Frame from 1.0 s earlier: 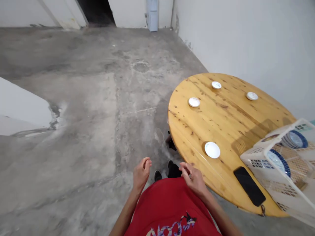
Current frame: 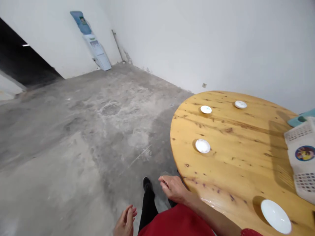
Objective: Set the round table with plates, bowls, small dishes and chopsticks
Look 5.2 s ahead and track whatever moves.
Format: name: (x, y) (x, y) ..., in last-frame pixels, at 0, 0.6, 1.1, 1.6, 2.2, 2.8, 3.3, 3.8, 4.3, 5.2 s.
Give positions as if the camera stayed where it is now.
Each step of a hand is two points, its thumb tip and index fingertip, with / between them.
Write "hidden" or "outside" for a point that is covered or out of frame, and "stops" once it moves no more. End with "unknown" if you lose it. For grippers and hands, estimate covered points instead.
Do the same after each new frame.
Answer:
small white dish: (241, 104) (241, 104) (241, 104) (241, 104) (241, 104) (241, 104) (241, 104) (240, 105) (212, 105) (206, 110)
left hand: (130, 208)/(132, 207) (126, 136)/(128, 138) (142, 110)/(141, 114) (153, 97)/(152, 100) (178, 84)/(178, 88) (201, 83)/(200, 86) (233, 96)/(230, 97) (239, 102)/(235, 104) (215, 103)/(213, 103) (211, 107)/(209, 107)
right hand: (162, 185)/(158, 183) (137, 147)/(137, 146) (152, 111)/(151, 111) (162, 97)/(162, 97) (173, 93)/(173, 94) (191, 91)/(191, 93) (195, 94)/(195, 97) (196, 96)/(197, 98) (196, 102)/(196, 104) (202, 109)/(202, 113)

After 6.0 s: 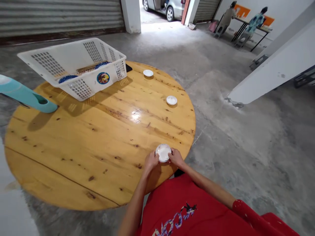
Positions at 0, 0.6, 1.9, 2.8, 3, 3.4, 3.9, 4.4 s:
small white dish: (163, 153) (196, 138) (182, 98) (171, 99) (170, 100) (173, 98) (180, 86) (173, 82)
small white dish: (163, 154) (197, 137) hidden hidden hidden hidden hidden hidden
left hand: (157, 155)/(158, 155) (193, 140)/(192, 140) (179, 98)/(182, 102) (170, 102)/(167, 105) (169, 103)/(166, 105) (172, 100)/(171, 102) (180, 86)/(178, 89) (173, 83)/(172, 85)
right hand: (170, 154)/(167, 154) (204, 138)/(198, 135) (184, 97)/(183, 99) (173, 97)/(171, 98) (173, 97)/(170, 99) (174, 96)/(174, 98) (181, 83)/(178, 85) (175, 79)/(174, 82)

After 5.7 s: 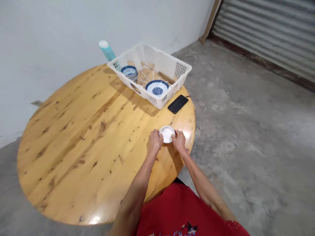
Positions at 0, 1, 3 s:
small white dish: (167, 134) (166, 136) (213, 121)
left hand: (160, 134)/(160, 133) (162, 138)/(161, 138) (206, 112)/(200, 113)
right hand: (173, 135)/(173, 131) (169, 139)/(169, 138) (216, 119)/(212, 120)

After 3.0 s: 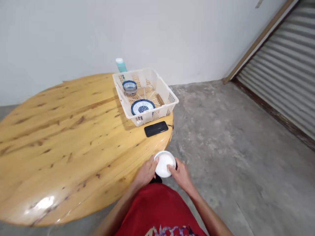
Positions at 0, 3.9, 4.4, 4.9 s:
small white dish: (164, 164) (144, 83) stops
right hand: (168, 164)/(168, 162) (147, 80)/(147, 80) (144, 86)/(144, 87) (146, 87)/(145, 90)

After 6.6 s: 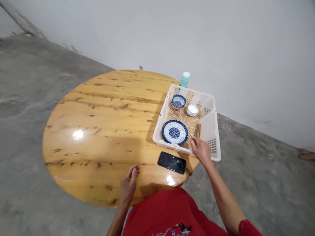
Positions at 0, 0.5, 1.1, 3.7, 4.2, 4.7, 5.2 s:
stack of blue and white plates: (175, 133) (175, 133) (175, 133) (175, 132) (179, 131) (185, 128) (165, 179)
left hand: (136, 168)/(138, 168) (136, 176)/(139, 175) (132, 177)/(137, 175) unknown
right hand: (192, 141)/(190, 139) (192, 141)/(191, 141) (193, 141)/(192, 141) (183, 133)/(183, 132) unknown

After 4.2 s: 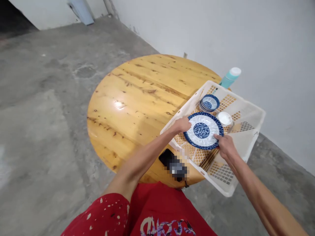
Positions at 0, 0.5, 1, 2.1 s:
stack of blue and white plates: (191, 137) (195, 139) (146, 181) (91, 166)

